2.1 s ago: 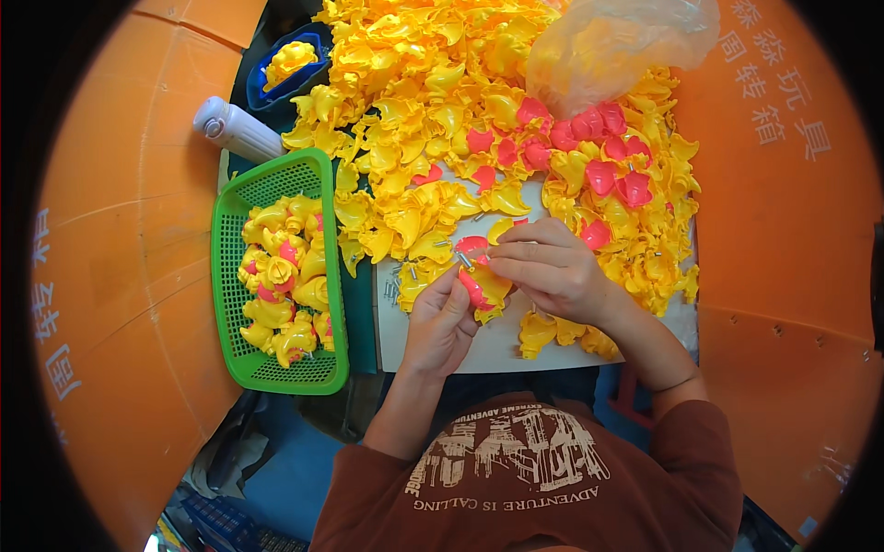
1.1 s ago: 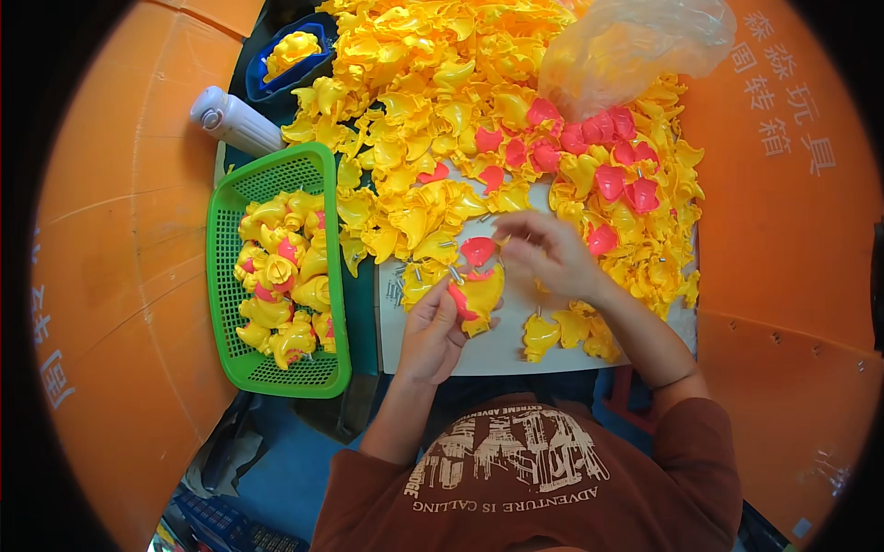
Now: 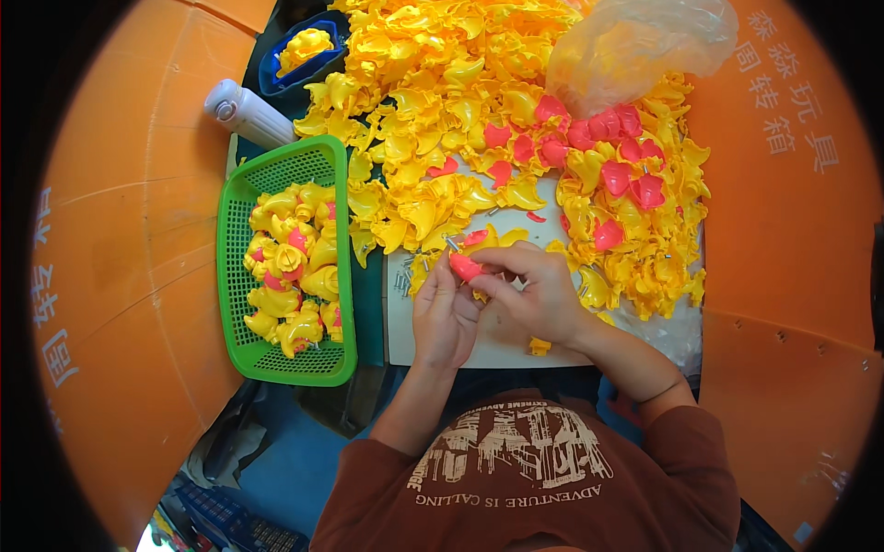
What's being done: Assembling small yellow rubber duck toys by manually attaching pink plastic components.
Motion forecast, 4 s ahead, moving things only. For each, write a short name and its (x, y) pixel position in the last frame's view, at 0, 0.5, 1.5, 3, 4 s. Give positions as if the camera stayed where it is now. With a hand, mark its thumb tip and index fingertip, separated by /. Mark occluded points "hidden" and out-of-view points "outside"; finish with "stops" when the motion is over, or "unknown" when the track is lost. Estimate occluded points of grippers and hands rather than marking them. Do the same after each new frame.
yellow toy half shell with metal pin: (478, 265) (485, 276) (468, 265) (475, 250) (457, 256)
pink plastic belly piece: (466, 268) (477, 268) (449, 277) (456, 263) (438, 268)
left hand: (445, 266)/(460, 241) (451, 272)/(455, 237) (440, 275)/(456, 252) (448, 260)/(461, 231) (426, 265)/(443, 239)
right hand: (480, 286)/(476, 261) (492, 280)/(484, 259) (511, 221)/(514, 198) (539, 224)/(533, 195) (495, 182)/(494, 174)

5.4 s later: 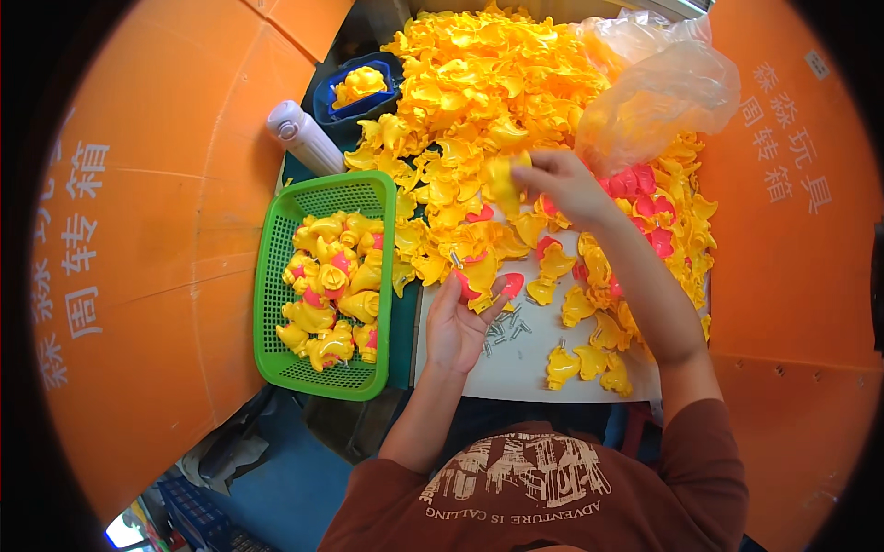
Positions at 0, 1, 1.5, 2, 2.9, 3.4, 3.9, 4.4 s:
yellow toy half shell with metal pin: (479, 276) (521, 281) (518, 287) (520, 289) (535, 291) (545, 282) (545, 283) (537, 286)
pink plastic belly piece: (466, 286) (519, 294) (516, 301) (517, 298) (530, 301) (537, 303) (528, 296) (521, 300)
yellow toy matching half shell: (506, 182) (537, 291) (531, 297) (534, 296) (542, 308) (558, 291) (553, 290) (545, 295)
left hand: (450, 276)/(470, 258) (501, 279)/(521, 257) (500, 291)/(515, 262) (495, 286)/(518, 260) (539, 325)/(524, 274) (559, 318)/(534, 268) (539, 311)/(523, 268) (534, 314)/(518, 271)
right hand: (513, 174)/(506, 179) (541, 334)/(543, 272) (531, 339)/(542, 284) (533, 340)/(545, 281) (569, 287)/(545, 264) (575, 261)/(555, 254) (549, 327)/(551, 254) (543, 327)/(548, 262)

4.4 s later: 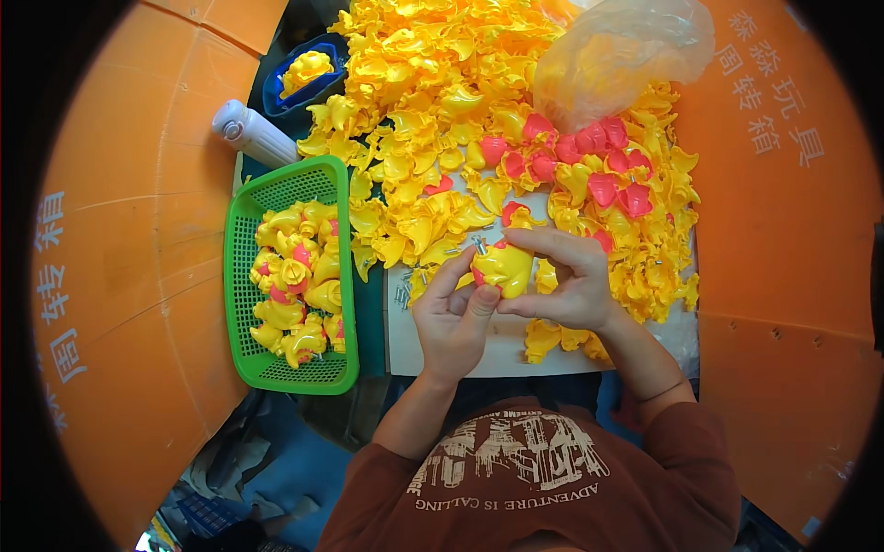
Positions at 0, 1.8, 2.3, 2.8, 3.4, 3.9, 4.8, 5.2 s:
left hand: (495, 293)/(476, 247) (422, 236)/(429, 223) (493, 209)/(490, 205) (504, 266)/(493, 248) (440, 158)/(432, 151) (441, 159)/(436, 146) (450, 259)/(442, 246) (446, 240)/(458, 228)
right hand: (508, 306)/(506, 235) outside (702, 545)/(719, 524) (748, 494)/(751, 480) (766, 429)/(771, 380) (717, 381)/(708, 339) (474, 236)/(485, 224) (475, 278)/(476, 261)

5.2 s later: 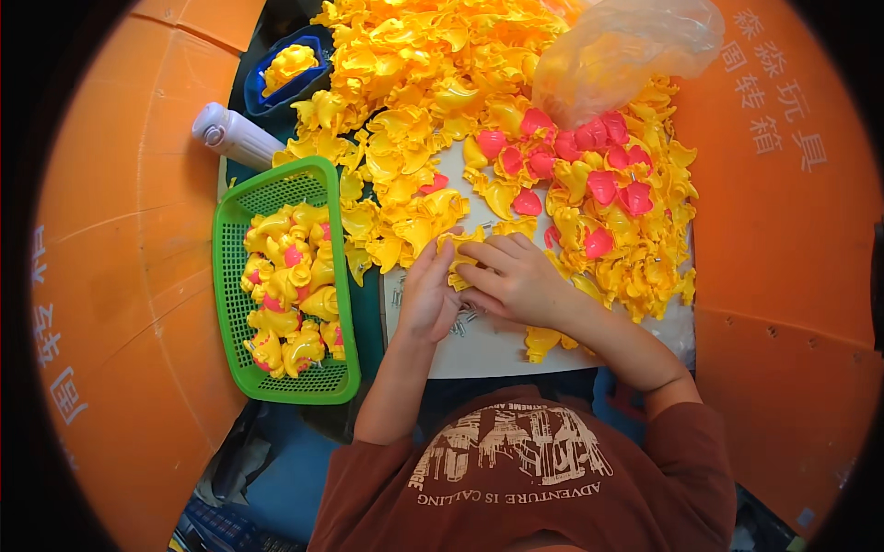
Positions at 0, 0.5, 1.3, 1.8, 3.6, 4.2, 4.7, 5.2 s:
second yellow toy half shell: (460, 258) (447, 254) (451, 258) (488, 270) (483, 244) (477, 247) (488, 230) (501, 231)
small metal pin: hidden hidden hidden (489, 244) (463, 232) (449, 231) (464, 226) (474, 229)
second pink plastic belly piece: hidden hidden hidden hidden (488, 262) (511, 254) (496, 252) (491, 253)
left hand: (444, 241)/(456, 228) (449, 250)/(446, 234) (452, 256)/(452, 243) (485, 260)/(492, 251) (441, 241)/(483, 223) (438, 241)/(475, 216) (444, 232)/(479, 209) (455, 237)/(493, 210)
right hand: (475, 280)/(476, 264) (494, 229)/(496, 228) (475, 238)/(476, 230) (493, 248)/(483, 239) (499, 272)/(492, 254) (507, 276)/(511, 231) (510, 266)/(511, 255) (504, 267)/(501, 257)

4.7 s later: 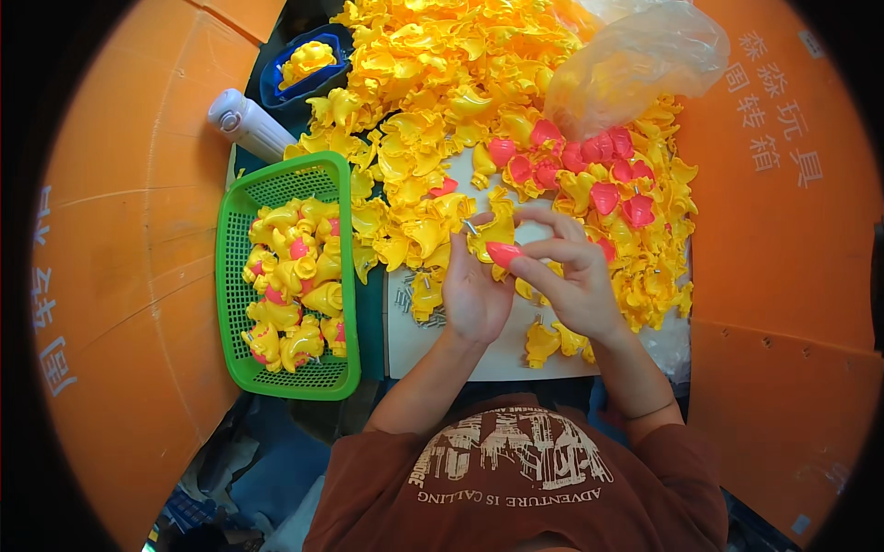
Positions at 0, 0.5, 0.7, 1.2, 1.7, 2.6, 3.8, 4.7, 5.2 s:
second yellow toy half shell: (495, 235) (507, 235) (510, 242) (458, 256) (452, 265) (523, 282) (541, 282) (486, 253) (446, 276)
small metal pin: (471, 229) (481, 232) (482, 233) (428, 246) (424, 253) (503, 250) (526, 249) (463, 229) (422, 254)
second pink plastic belly piece: (503, 254) (497, 256) (495, 263) (443, 273) (437, 281) (503, 283) (523, 282) (463, 258) (427, 281)
heap of pink plastic pieces: hidden hidden hidden hidden hidden hidden (490, 150) (492, 163) (473, 171)
left hand: (451, 234)/(486, 213) (462, 239)/(501, 215) (461, 241)/(499, 217) (418, 254)/(454, 227) (411, 262)/(445, 237) (477, 255)/(516, 249) (510, 256)/(538, 243) (444, 238)/(481, 227) (409, 264)/(434, 248)
right hand: (515, 268)/(517, 258) (509, 270)/(506, 260) (506, 277)/(507, 266) (520, 227)/(512, 213) (556, 252)/(557, 249) (539, 263)/(523, 242) (555, 267)/(555, 258) (518, 190)/(529, 161) (491, 183)/(490, 144)

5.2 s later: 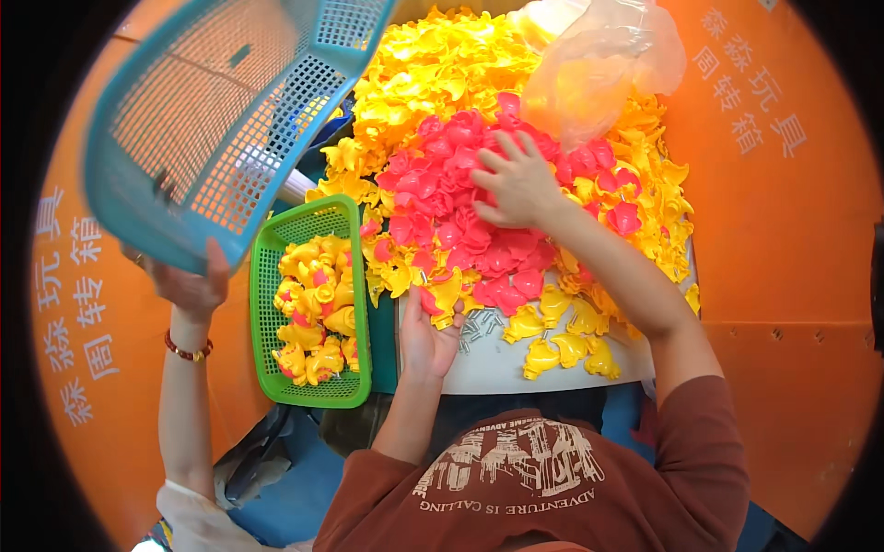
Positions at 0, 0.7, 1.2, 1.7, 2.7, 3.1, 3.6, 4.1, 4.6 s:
second yellow toy half shell: (445, 295) (456, 272) (445, 278) (393, 277) (496, 285) (501, 285) (504, 288) (493, 287) (492, 289)
small metal pin: (423, 277) (432, 256) (424, 254) (369, 267) (475, 258) (482, 256) stops
second pink plastic belly piece: (428, 301) (439, 280) (432, 280) (380, 289) (479, 288) (484, 286) (489, 289) (487, 287) (489, 296)
second yellow toy matching half shell: hidden hidden hidden hidden (505, 252) (517, 259) (521, 264) (508, 294) (507, 299)
left hand: (411, 286)/(433, 271) (417, 268)/(447, 253) (412, 267)/(434, 250) (359, 279)/(381, 258) (459, 269)/(491, 254) (464, 267)/(498, 251) (470, 267)/(503, 255) (465, 267)/(494, 246) (467, 273)/(494, 252)
right hand: (481, 209)/(478, 174) (503, 228)/(495, 205) (451, 264)/(441, 254) (468, 326)/(464, 312) (512, 251)/(501, 233) (528, 283)/(513, 250) (526, 286)/(525, 228) (506, 324)/(496, 275) (506, 325)/(495, 281)

